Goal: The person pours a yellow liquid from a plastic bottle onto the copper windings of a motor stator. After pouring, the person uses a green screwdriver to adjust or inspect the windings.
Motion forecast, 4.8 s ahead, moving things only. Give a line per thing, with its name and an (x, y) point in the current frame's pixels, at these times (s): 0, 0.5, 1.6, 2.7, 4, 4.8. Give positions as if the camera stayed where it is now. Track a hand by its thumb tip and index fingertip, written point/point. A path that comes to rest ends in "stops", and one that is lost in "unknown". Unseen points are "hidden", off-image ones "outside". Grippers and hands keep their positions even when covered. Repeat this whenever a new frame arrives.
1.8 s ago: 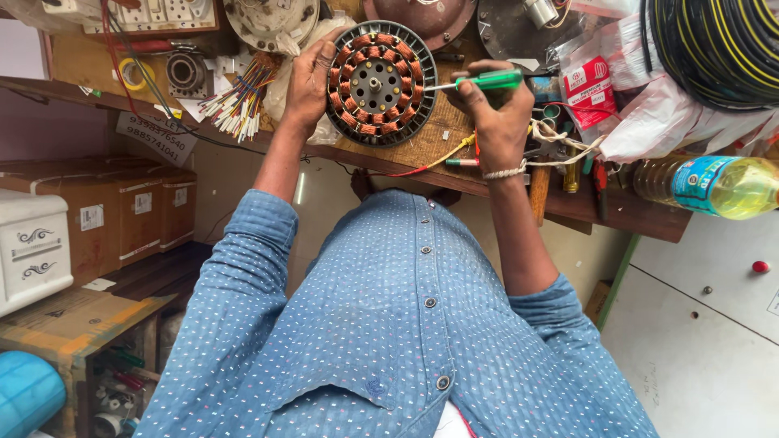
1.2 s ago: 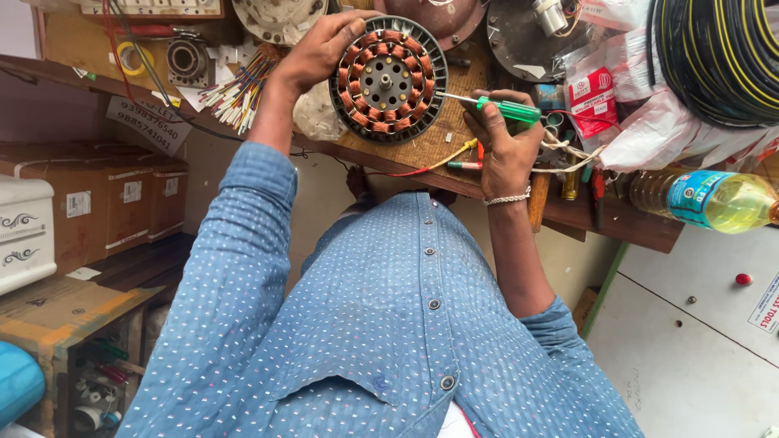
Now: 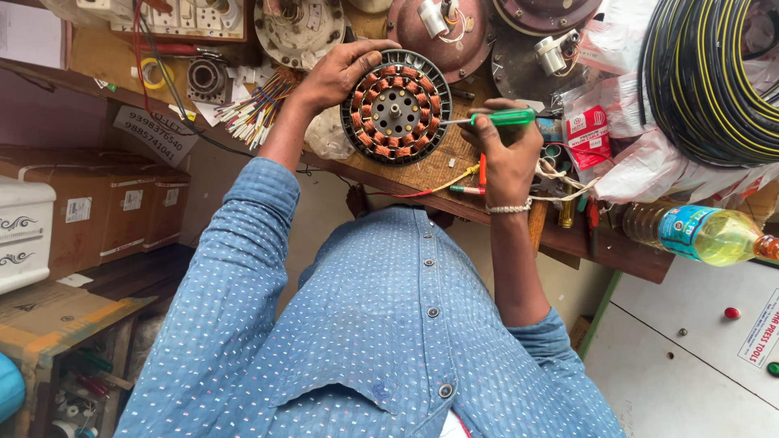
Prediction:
motor stator with copper windings: (394, 111) (395, 109) (397, 115) (397, 114) (373, 96) (416, 148)
green-handled screwdriver: (492, 118) (498, 101) (454, 130) (438, 167) (537, 164) (477, 200)
left hand: (381, 56)/(395, 48) (379, 54)/(392, 47) (377, 58)/(390, 48) (374, 58)/(389, 50) (376, 95)/(354, 86) (386, 138)/(412, 143)
right hand: (480, 119)/(489, 108) (496, 96)/(497, 87) (437, 124)/(445, 111) (428, 145)/(437, 139) (540, 157)/(541, 154) (438, 191)/(436, 162)

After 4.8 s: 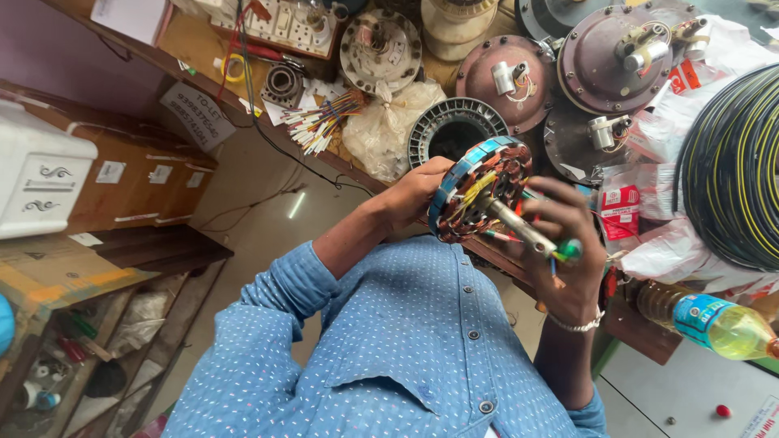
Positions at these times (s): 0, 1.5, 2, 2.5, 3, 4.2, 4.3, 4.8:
motor stator with copper windings: (482, 191) (468, 146) (468, 146) (479, 140) (475, 139) (464, 136) stops
green-handled screwdriver: (565, 251) (564, 173) (558, 218) (566, 168) (560, 161) (549, 157) (549, 155) (538, 139)
left hand: (467, 177)/(487, 187) (366, 163)/(373, 167) (422, 147)/(421, 148) (477, 141)/(492, 115) (480, 138)/(491, 115) (476, 136)/(486, 110) stops
right hand: (527, 235)/(533, 210) (551, 156)/(528, 156) (590, 216)/(569, 217) (575, 167)/(574, 161) (560, 154)/(564, 150) (540, 152)/(553, 146) (540, 149)/(550, 147) (521, 140)/(529, 137)

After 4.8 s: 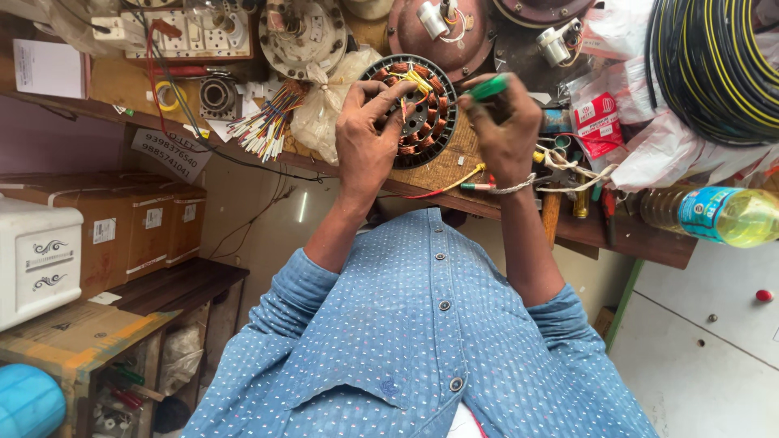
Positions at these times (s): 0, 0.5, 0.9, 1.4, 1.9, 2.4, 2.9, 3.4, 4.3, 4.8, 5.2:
motor stator with copper windings: (407, 108) (408, 110) (406, 111) (407, 110) (407, 111) (405, 114) (410, 122) stops
green-handled screwdriver: (482, 90) (474, 93) (500, 67) (490, 95) (497, 134) (476, 161) (509, 154) (511, 143) (508, 111) (507, 116) (505, 94)
left hand: (409, 109)/(410, 81) (411, 111)/(409, 81) (410, 112)/(409, 84) (411, 109)/(411, 82) (409, 111)/(410, 84) (408, 110)/(410, 88) (419, 113)/(413, 100) stops
right hand: (464, 98)/(473, 91) (460, 95)/(475, 93) (484, 68)/(492, 58) (468, 98)/(476, 91) (492, 127)/(497, 122) (461, 154)/(466, 147) (508, 148)/(510, 144) (507, 137)/(510, 134) (498, 109)/(505, 106) (489, 109)/(499, 107) (486, 93)/(495, 83)

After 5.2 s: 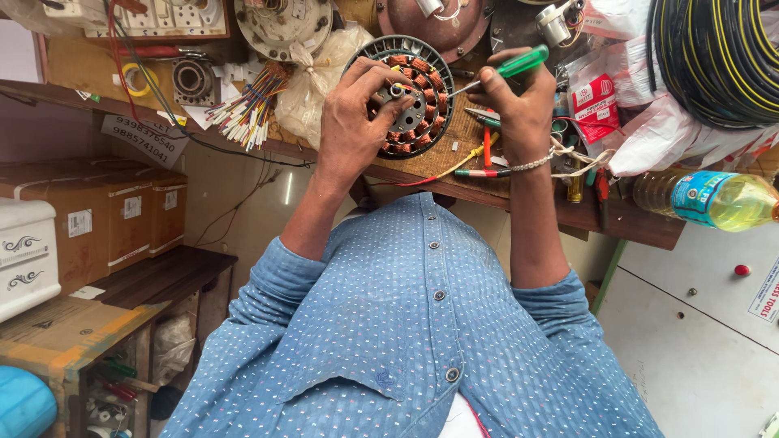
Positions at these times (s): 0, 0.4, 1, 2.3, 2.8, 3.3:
motor stator with copper windings: (402, 103) (402, 103) (414, 92) (412, 93) (429, 77) (407, 88)
green-handled screwdriver: (504, 71) (505, 109) (523, 109) (555, 125) (564, 140) (576, 139)
left hand: (408, 101)/(405, 80) (410, 101)/(406, 79) (449, 137)/(435, 126) (430, 153)/(422, 158) (466, 124)/(435, 134) (445, 139)/(423, 148)
right hand: (483, 69)/(493, 58) (484, 98)/(490, 93) (515, 101)/(513, 96) (549, 119)/(539, 118) (560, 131)/(550, 129) (574, 127)/(565, 128)

